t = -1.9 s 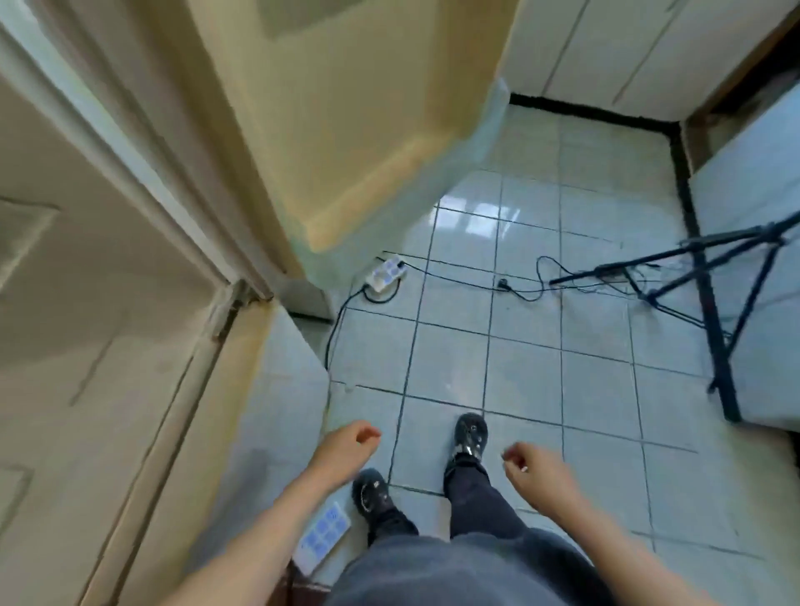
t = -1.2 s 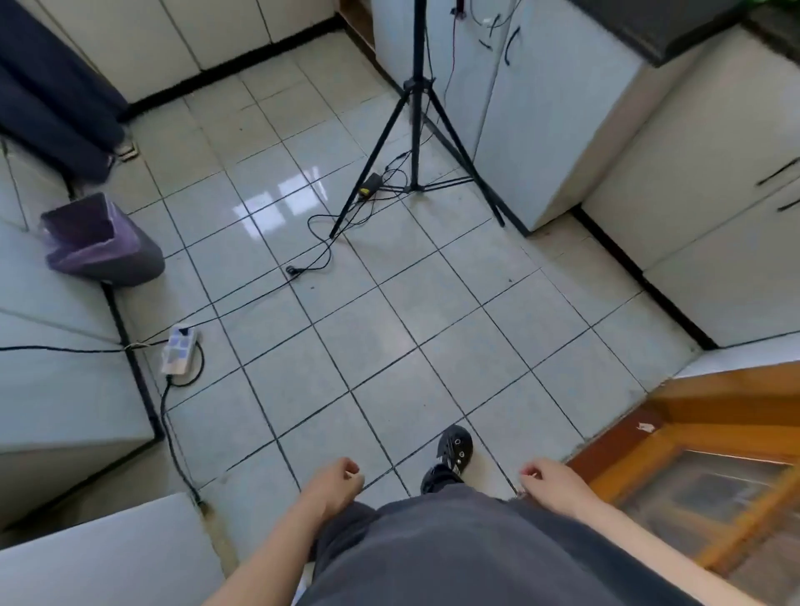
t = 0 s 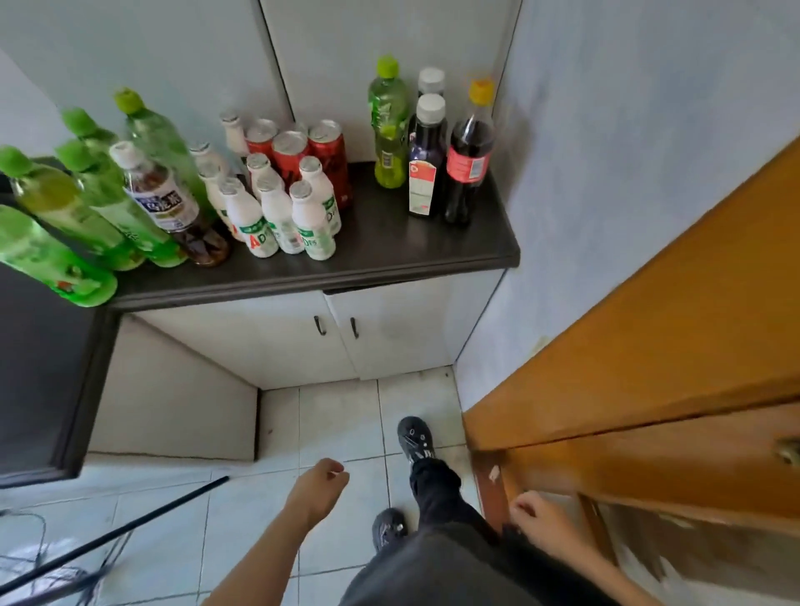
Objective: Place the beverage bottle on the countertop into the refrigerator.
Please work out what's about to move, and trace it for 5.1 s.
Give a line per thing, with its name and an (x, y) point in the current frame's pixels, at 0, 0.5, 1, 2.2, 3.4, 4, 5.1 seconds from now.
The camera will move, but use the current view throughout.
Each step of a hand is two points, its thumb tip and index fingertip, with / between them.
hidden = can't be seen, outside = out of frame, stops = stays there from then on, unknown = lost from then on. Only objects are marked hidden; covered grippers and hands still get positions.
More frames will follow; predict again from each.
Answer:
cola bottle with yellow cap and red label: (469, 160) (469, 160) (467, 150) (387, 168) outside hidden hidden
dark square bottle with white cap: (426, 162) (426, 162) (425, 160) (330, 233) outside hidden hidden
left hand: (344, 474)/(340, 471) (355, 281)/(362, 284) (435, 118)/(426, 93) (288, 139)/(284, 123) outside unknown
right hand: (508, 509)/(506, 516) (458, 215)/(474, 198) (466, 117)/(481, 105) (389, 107)/(377, 110) outside unknown

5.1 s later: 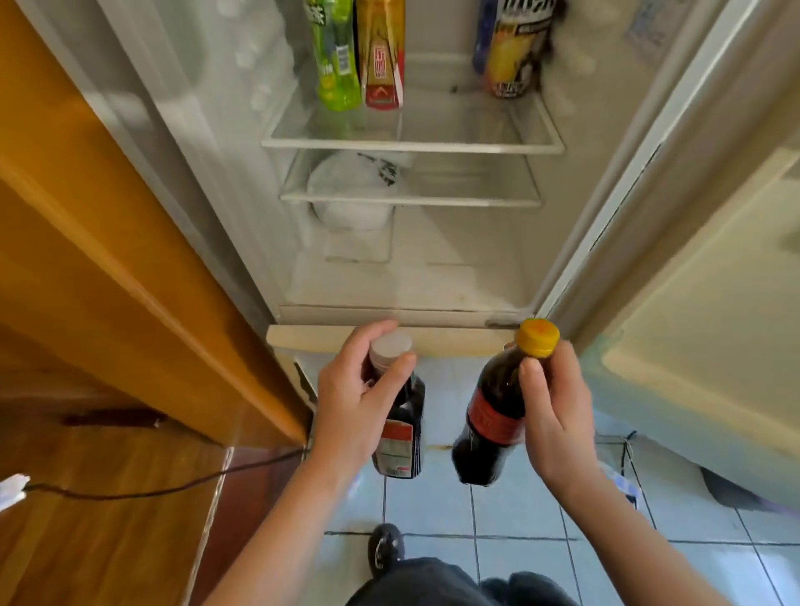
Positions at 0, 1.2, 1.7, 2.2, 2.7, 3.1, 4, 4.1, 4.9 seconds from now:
cola bottle with yellow cap and red label: (499, 410) (494, 53) (483, 48) (497, 36) (497, 36) hidden hidden hidden hidden
dark square bottle with white cap: (398, 412) (438, 65) (440, 62) (440, 52) (440, 52) hidden hidden hidden hidden
left hand: (412, 354)/(403, 323) outside outside (426, 45)/(419, 2) (436, 327)/(443, 329) (384, 546)/(374, 546) outside outside unknown
right hand: (529, 361)/(519, 367) outside outside (505, 5)/outside (501, 391)/(510, 378) outside outside outside unknown

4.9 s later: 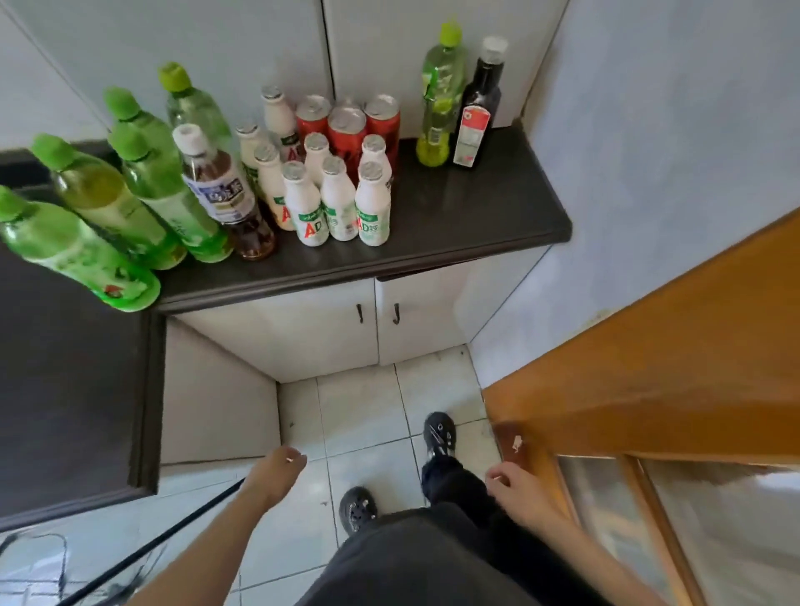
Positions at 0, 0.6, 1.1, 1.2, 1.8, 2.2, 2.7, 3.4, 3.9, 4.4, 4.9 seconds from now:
dark square bottle with white cap: (478, 110) (478, 110) (466, 130) (465, 133) (499, 158) (456, 197) (365, 461) outside hidden hidden hidden
contoured green drink bottle with lime cap: (439, 100) (439, 100) (436, 122) (436, 123) (444, 135) (397, 210) (336, 595) outside hidden hidden hidden
left hand: (303, 457)/(295, 463) (431, 127)/(447, 121) (458, 42)/(448, 28) (458, 44)/(449, 37) (458, 9)/outside (367, 70)/(354, 53) outside unknown
right hand: (486, 481)/(480, 481) (504, 137)/(505, 124) (485, 58)/(491, 49) (483, 59)/(487, 55) (521, 44)/(518, 59) (440, 82)/(426, 89) (275, 540)/(272, 527) unknown

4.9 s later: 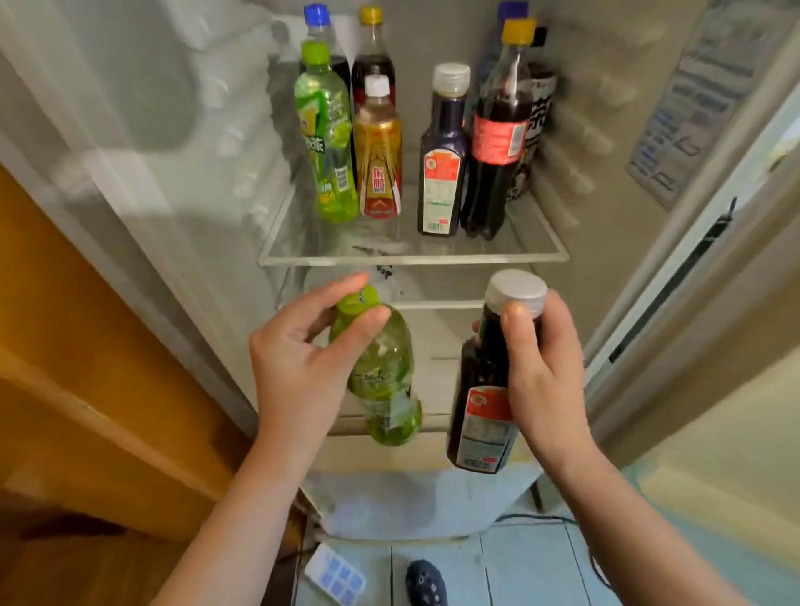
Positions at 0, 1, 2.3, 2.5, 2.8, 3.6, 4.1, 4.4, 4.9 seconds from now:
dark square bottle with white cap: (492, 381) (370, 159) hidden hidden hidden hidden hidden hidden hidden
contoured green drink bottle with lime cap: (379, 365) (319, 147) hidden hidden hidden hidden hidden hidden hidden
left hand: (380, 312)/(367, 271) (312, 59)/(303, 30) outside outside outside unknown
right hand: (510, 299)/(494, 304) (366, 86)/(370, 91) outside outside outside unknown

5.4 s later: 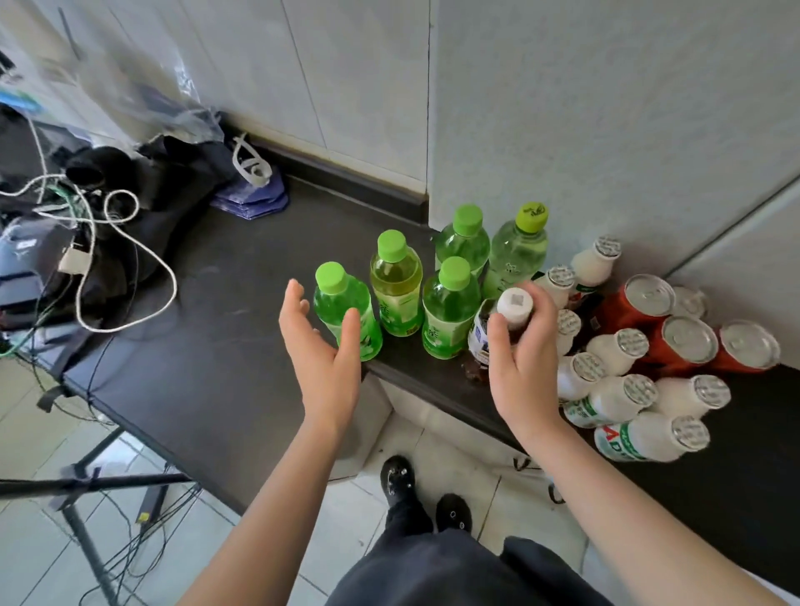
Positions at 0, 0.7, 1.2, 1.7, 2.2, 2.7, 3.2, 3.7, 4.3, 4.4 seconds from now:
green tea bottle with green and white label: (345, 312) (347, 333) (303, 461) outside outside hidden hidden hidden hidden hidden
brown oolong tea bottle with white cap: (492, 335) (496, 367) (420, 418) outside outside hidden hidden hidden hidden hidden
left hand: (349, 313)/(296, 283) (328, 307)/(319, 283) (242, 427)/(262, 420) outside outside unknown
right hand: (499, 311)/(514, 286) (502, 330)/(501, 320) (403, 390)/(395, 370) outside outside unknown

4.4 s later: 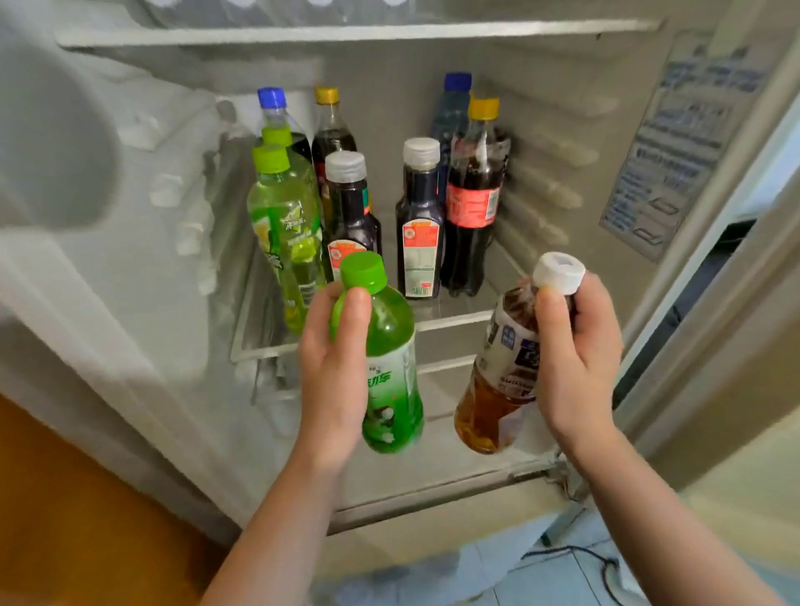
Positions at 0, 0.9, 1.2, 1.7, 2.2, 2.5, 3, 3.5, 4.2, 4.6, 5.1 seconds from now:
green tea bottle with green and white label: (384, 357) (435, 227) (436, 219) (426, 218) (426, 218) hidden hidden hidden hidden hidden hidden
brown oolong tea bottle with white cap: (510, 357) (511, 223) (503, 211) (504, 210) (504, 210) hidden hidden hidden hidden hidden hidden
left hand: (364, 290)/(377, 283) (416, 176)/(419, 162) (417, 176)/(416, 159) (455, 265)/(417, 218) (500, 428)/(510, 420) outside outside outside unknown
right hand: (548, 285)/(532, 284) (528, 146)/(519, 145) (520, 141)/(518, 128) (511, 234)/(545, 192) (568, 498)/(561, 481) outside outside unknown

